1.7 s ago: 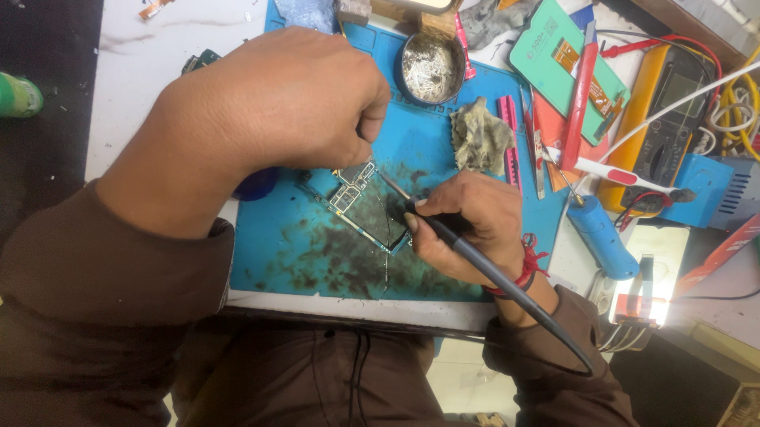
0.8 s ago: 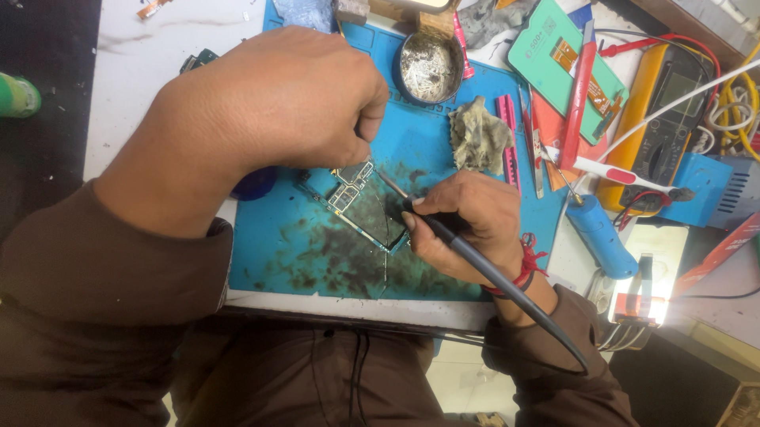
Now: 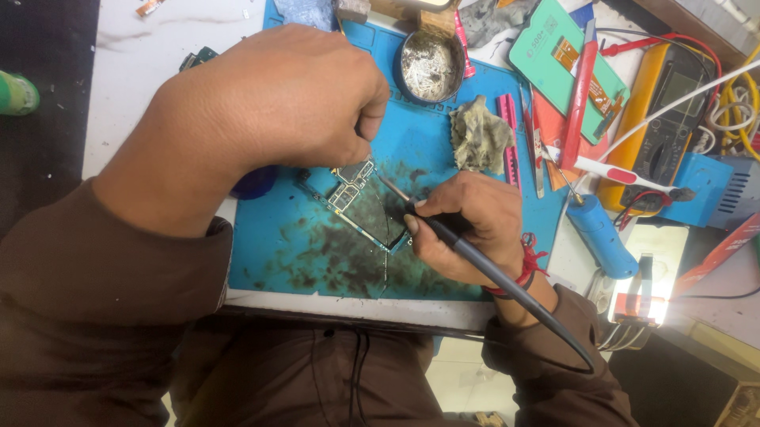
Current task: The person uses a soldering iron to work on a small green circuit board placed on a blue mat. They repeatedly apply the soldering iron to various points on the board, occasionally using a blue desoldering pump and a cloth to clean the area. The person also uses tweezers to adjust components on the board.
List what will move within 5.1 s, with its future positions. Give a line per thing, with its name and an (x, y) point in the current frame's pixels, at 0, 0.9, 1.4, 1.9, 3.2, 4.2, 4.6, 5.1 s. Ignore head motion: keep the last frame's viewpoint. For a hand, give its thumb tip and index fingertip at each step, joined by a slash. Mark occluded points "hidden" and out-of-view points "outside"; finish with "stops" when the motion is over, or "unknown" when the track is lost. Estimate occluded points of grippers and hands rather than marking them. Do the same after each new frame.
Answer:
soldering iron: (467, 251) (461, 256) (460, 256) (459, 256) (469, 253) (465, 251) (474, 237) (474, 232)
left hand: (346, 152)/(351, 136) (345, 153)/(352, 135) (345, 152)/(352, 135) (347, 153)/(352, 137) (346, 154)/(352, 135) (346, 152)/(351, 136) (360, 134)/(353, 123) (296, 189)/(252, 149)
right hand: (411, 217)/(426, 207) (406, 225)/(418, 215) (406, 226)/(418, 216) (406, 226)/(417, 216) (414, 220)/(429, 209) (411, 215)/(425, 205) (423, 204)/(438, 197) (432, 184)/(437, 160)

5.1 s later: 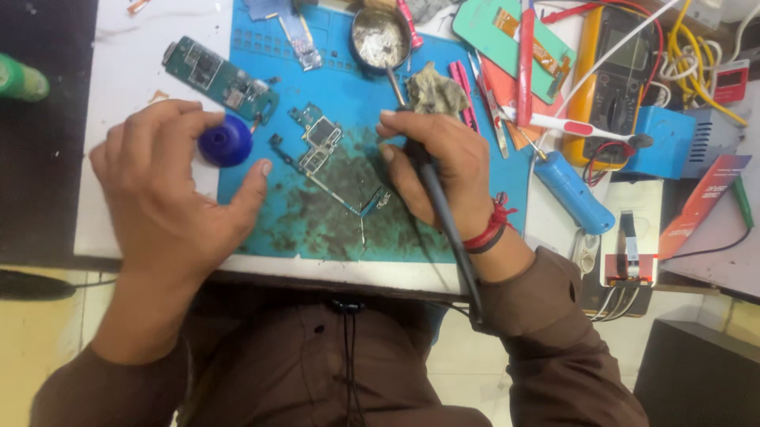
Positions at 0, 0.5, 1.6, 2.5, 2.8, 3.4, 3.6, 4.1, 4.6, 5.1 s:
soldering iron: (433, 187) (379, 184) (408, 117) (453, 178) (456, 175) (440, 183) (443, 181) (438, 183) (469, 182) (408, 252)
round dark blue spool: (224, 140) (239, 148) (233, 156) (359, 94) (372, 90) (385, 99) (382, 102) (377, 108) (315, 148) (296, 175)
round metal tin: (380, 40) (380, 40) (394, 48) (381, 101) stops
left hand: (266, 157)/(221, 121) (257, 160)/(224, 131) (260, 165)/(214, 143) (370, 114)/(359, 55) (376, 109)/(371, 47) (386, 119)/(383, 49) (383, 125)/(377, 56) (380, 127)/(374, 68) (331, 167)/(305, 127) (312, 193)/(289, 154)
right hand: (391, 148)/(387, 120) (361, 166)/(326, 116) (365, 90)/(423, 33) (417, 137)/(426, 120) (416, 131)/(425, 120) (405, 139)/(411, 126) (403, 139)/(411, 125) (399, 146)/(405, 131) (425, 157)/(432, 139) (367, 221)/(375, 209)

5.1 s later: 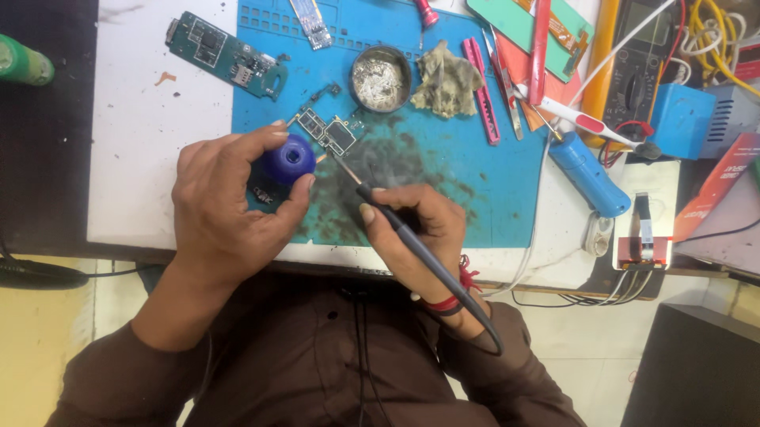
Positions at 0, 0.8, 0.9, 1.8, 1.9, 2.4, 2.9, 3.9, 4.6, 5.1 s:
soldering iron: (412, 241) (392, 239) (392, 239) (409, 232) (408, 231) (406, 233) (425, 241) (412, 240) (391, 248) (399, 243)
round dark blue spool: (289, 160) (291, 165) (293, 166) (300, 176) (298, 176) (298, 174) (294, 177) (298, 170) stops
left hand: (308, 179)/(281, 137) (313, 181)/(277, 149) (314, 182)/(279, 150) (321, 191)/(284, 153) (320, 191)/(284, 152) (316, 188)/(284, 152) (309, 190)/(282, 161) (314, 185)/(286, 160) (315, 187)/(287, 159) unknown
right hand: (368, 208)/(377, 195) (354, 206)/(365, 193) (354, 206)/(365, 192) (363, 198)/(371, 187) (362, 198)/(370, 187) (361, 200)/(371, 188) (383, 208)/(391, 201) (369, 202)/(379, 198) (356, 212)/(367, 207) (361, 203)/(373, 200)

